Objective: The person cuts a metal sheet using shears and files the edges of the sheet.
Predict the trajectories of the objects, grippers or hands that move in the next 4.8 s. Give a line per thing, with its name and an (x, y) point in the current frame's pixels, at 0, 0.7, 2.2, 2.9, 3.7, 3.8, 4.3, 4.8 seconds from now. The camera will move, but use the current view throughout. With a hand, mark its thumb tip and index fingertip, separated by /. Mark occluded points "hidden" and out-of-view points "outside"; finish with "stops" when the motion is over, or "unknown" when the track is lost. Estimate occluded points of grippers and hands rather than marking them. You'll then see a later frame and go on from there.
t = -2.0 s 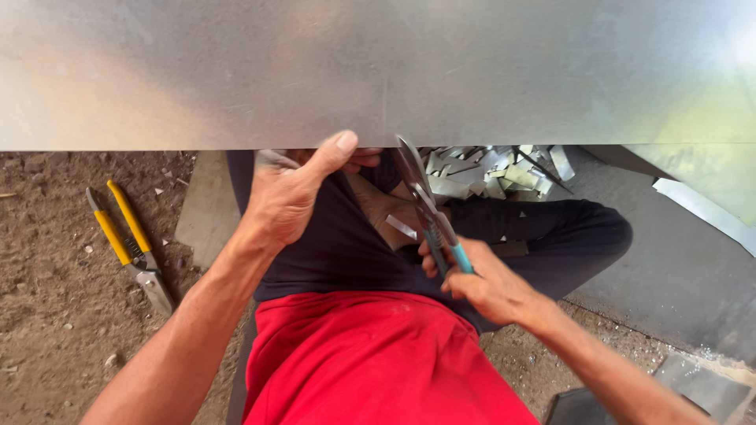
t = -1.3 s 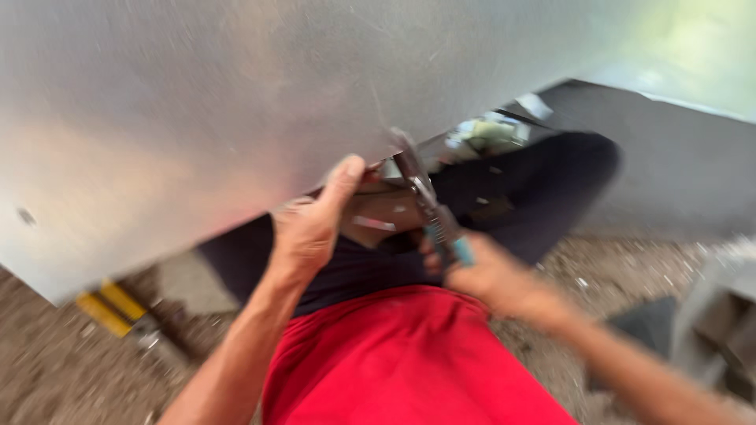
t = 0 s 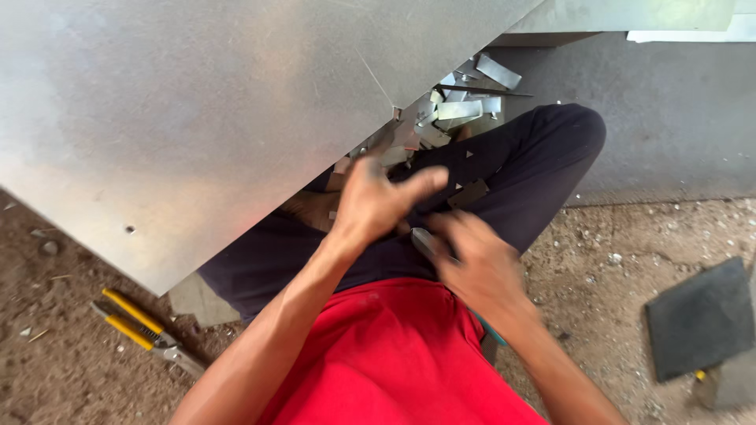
large metal sheet: (213, 106) (242, 83) (273, 58) (255, 51) (268, 31) (263, 37) (279, 43) (346, 47)
teal-handled metal shears: (430, 248) (448, 288) stops
small dark flat metal tool: (469, 194) (444, 153) (474, 181) (473, 94) (486, 105) (474, 105) (487, 179) (498, 243)
left hand: (433, 186)/(404, 163) (51, 167)/outside (358, 159)/(365, 175) (384, 161)/(390, 173) (392, 157)/(394, 170) (394, 159)/(397, 167) (389, 165)/(394, 169) (436, 216)/(463, 161)
right hand: (433, 248)/(441, 231) (426, 151)/(429, 140) (488, 177)/(494, 166) (486, 187)/(475, 185) (503, 104)/(507, 96) (492, 102)/(496, 97) (482, 201)/(471, 204) (520, 254)/(524, 247)

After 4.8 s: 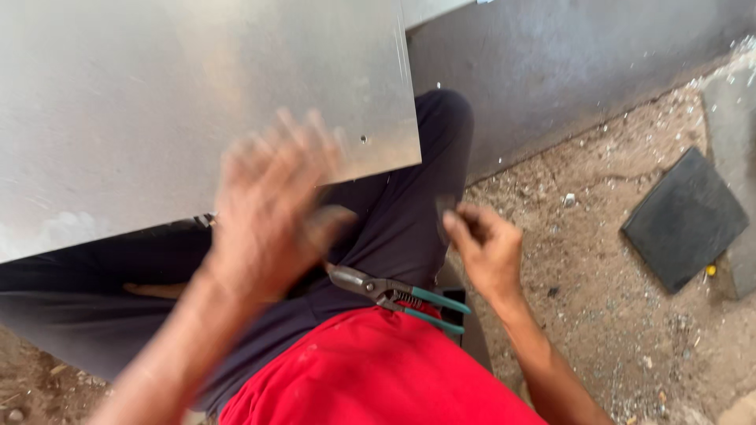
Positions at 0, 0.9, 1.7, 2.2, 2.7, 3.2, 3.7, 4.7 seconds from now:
large metal sheet: (201, 100) (217, 83) (229, 98) (239, 98) (90, 153) (7, 215) outside outside
teal-handled metal shears: (393, 294) (393, 294) (407, 236) (401, 205) (404, 248) (262, 275) (243, 279) (206, 279)
small dark flat metal tool: (446, 215) (418, 193) stops
left hand: (341, 222)/(333, 164) (311, 198)/(341, 126) (354, 150)/(360, 146) (357, 150)/(364, 151) (223, 206)/(225, 203) (97, 323)/(119, 316) (78, 337)/(107, 339) (113, 330)/(138, 330)
right hand: (450, 221)/(454, 213) (458, 257)/(473, 229) (418, 304)/(387, 270) (399, 266)/(387, 259) (425, 287)/(422, 277) (304, 317)/(283, 290) (276, 313)/(275, 305) (241, 303)/(241, 297)

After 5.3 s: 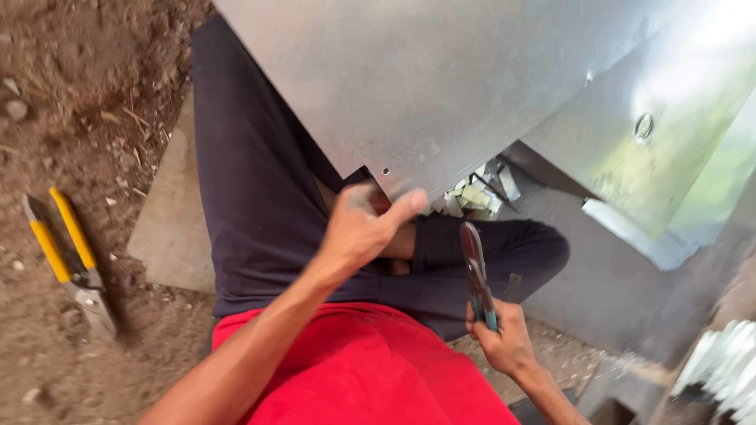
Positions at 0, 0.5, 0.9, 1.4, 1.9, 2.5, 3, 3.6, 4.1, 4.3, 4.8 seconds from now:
large metal sheet: (425, 71) (407, 55) (370, 66) (500, 88) (595, 171) (575, 177) (548, 151) (483, 123) (489, 119) (490, 115) (473, 54)
teal-handled metal shears: (478, 277) (444, 217) (432, 200) (512, 272) (508, 302) (496, 298) (500, 294) (478, 251) (479, 258) (480, 320) (466, 336)
left hand: (421, 196)/(416, 199) (332, 174)/(343, 153) (314, 181)/(324, 163) (469, 202)/(460, 181) (562, 248)/(551, 245) (545, 255)/(539, 252) (536, 253)/(527, 255) (463, 206)/(461, 197) (486, 218)/(473, 197) (512, 224)/(504, 216) (353, 123)/(367, 118)
right hand: (479, 324)/(473, 323) (480, 278)/(447, 248) (477, 238)/(469, 232) (498, 328)/(475, 303) (479, 349)/(473, 292) (469, 333)/(464, 314) (466, 311)/(463, 308) (503, 307)/(472, 271) (504, 315)/(492, 298) (484, 375)/(471, 371) (492, 358)/(486, 343)

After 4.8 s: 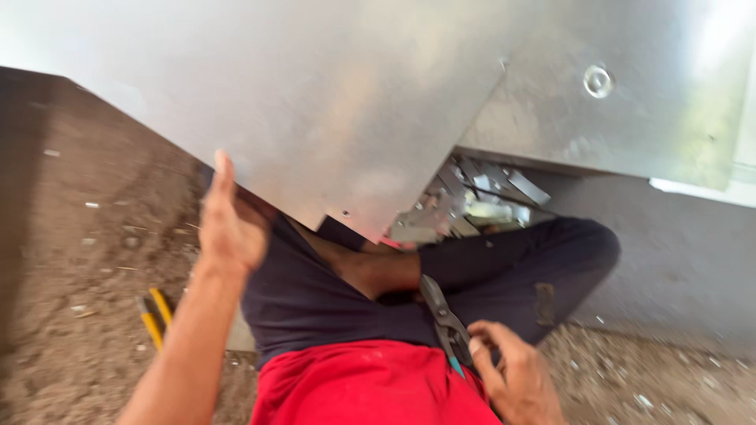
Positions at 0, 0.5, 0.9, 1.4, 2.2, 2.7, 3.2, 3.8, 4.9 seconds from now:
large metal sheet: (283, 83) (434, 12) (463, 1) (525, 70) (720, 35) outside outside stops
large metal sheet with embossed ring: (614, 94) (614, 94) (614, 94) (614, 94) (614, 94) (614, 94) (614, 94) outside (444, 84)
teal-handled metal shears: (446, 326) (428, 331) stops
small dark flat metal tool: (545, 303) (545, 303) (545, 303) (545, 303) (545, 303) (545, 303) (545, 303) (545, 303) (616, 299)
left hand: (225, 167)/(249, 160) (470, 315)/(486, 295) (200, 38)/(147, 19) (356, 164)/(353, 183) (535, 199)/(516, 206) (424, 175)/(424, 192) (507, 202)/(495, 215) (537, 163)/(568, 137) (485, 225)/(558, 208)
right hand: (475, 342)/(476, 330) (439, 263)/(410, 256) (447, 156)/(442, 178) (571, 299)/(557, 304) (626, 199)/(623, 200) (652, 174)/(640, 175) outside (624, 202)/(647, 145) (592, 294)/(604, 286)

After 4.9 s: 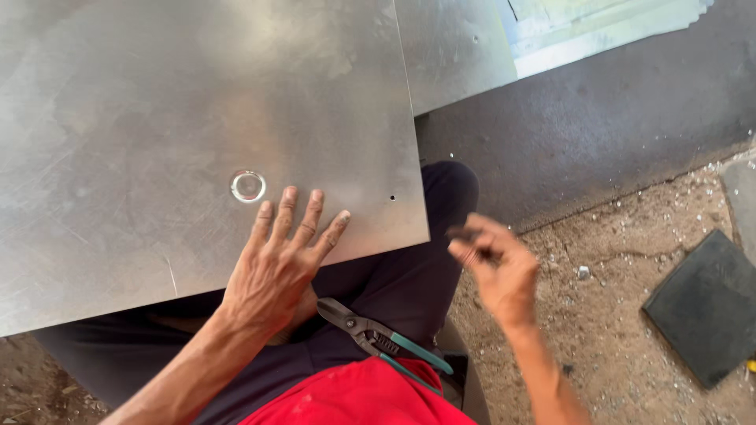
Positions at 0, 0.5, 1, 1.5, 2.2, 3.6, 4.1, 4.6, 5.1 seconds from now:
large metal sheet with embossed ring: (207, 136) (191, 145) (206, 132) (235, 142) (239, 147) (228, 158) (217, 182) (187, 254) (126, 312)
teal-handled metal shears: (376, 336) (376, 336) (376, 336) (376, 336) (376, 336) (376, 336) (396, 331) (427, 323) (334, 332)
small dark flat metal tool: (465, 237) (457, 236) (449, 235) (441, 233) (371, 259) hidden (432, 238) stops
left hand: (316, 249)/(357, 199) (312, 269)/(362, 202) (320, 252)/(373, 192) (319, 241)/(384, 188) (337, 244)/(390, 184) (334, 242)/(388, 191) (355, 233)/(360, 236) (177, 386)/(180, 374) (209, 405)/(214, 402)
right hand: (450, 242)/(455, 228) (430, 196)/(414, 196) (423, 286)/(420, 279) (437, 236)/(444, 221) (387, 259)/(395, 253) (401, 253)/(409, 245) (441, 352)/(438, 338) (446, 360)/(442, 348) (355, 382)/(339, 345)

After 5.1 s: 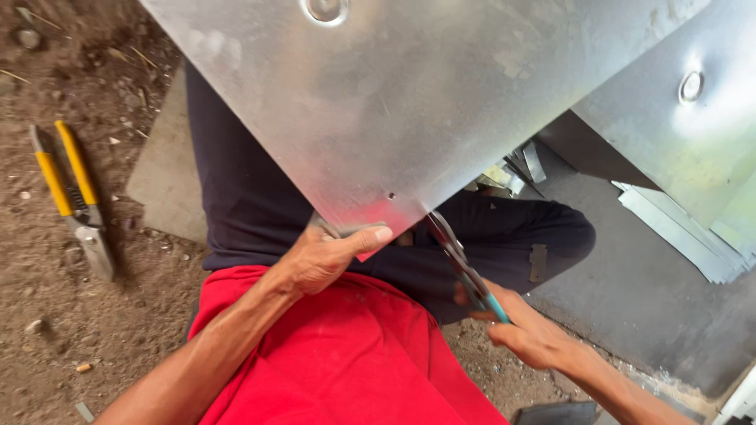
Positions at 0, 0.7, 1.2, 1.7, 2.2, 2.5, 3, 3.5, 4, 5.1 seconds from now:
large metal sheet with embossed ring: (402, 89) (399, 107) (498, 104) (551, 151) (540, 132) (539, 118) (537, 102) (511, 67) (603, 80) (613, 122)
teal-handled metal shears: (465, 269) (459, 254) (492, 299) (468, 297) (486, 279) (481, 277) (504, 261) (471, 311) (527, 307) (509, 289)
left hand: (386, 234)/(378, 232) (339, 197)/(347, 192) (516, 225)/(508, 228) (561, 236)/(554, 241) (547, 232)/(543, 230) (542, 232)/(539, 231) (532, 239)/(530, 240) (568, 203)/(566, 183) (564, 215)/(559, 208) (632, 247)/(618, 243)
right hand: (487, 327)/(456, 280) (491, 299)/(483, 292) (489, 360)/(470, 314) (469, 357)/(465, 294) (480, 328)/(478, 301) (477, 307)/(472, 283) (498, 286)/(488, 270) (448, 349)/(446, 343) (499, 342)/(495, 308) (493, 330)/(483, 325)

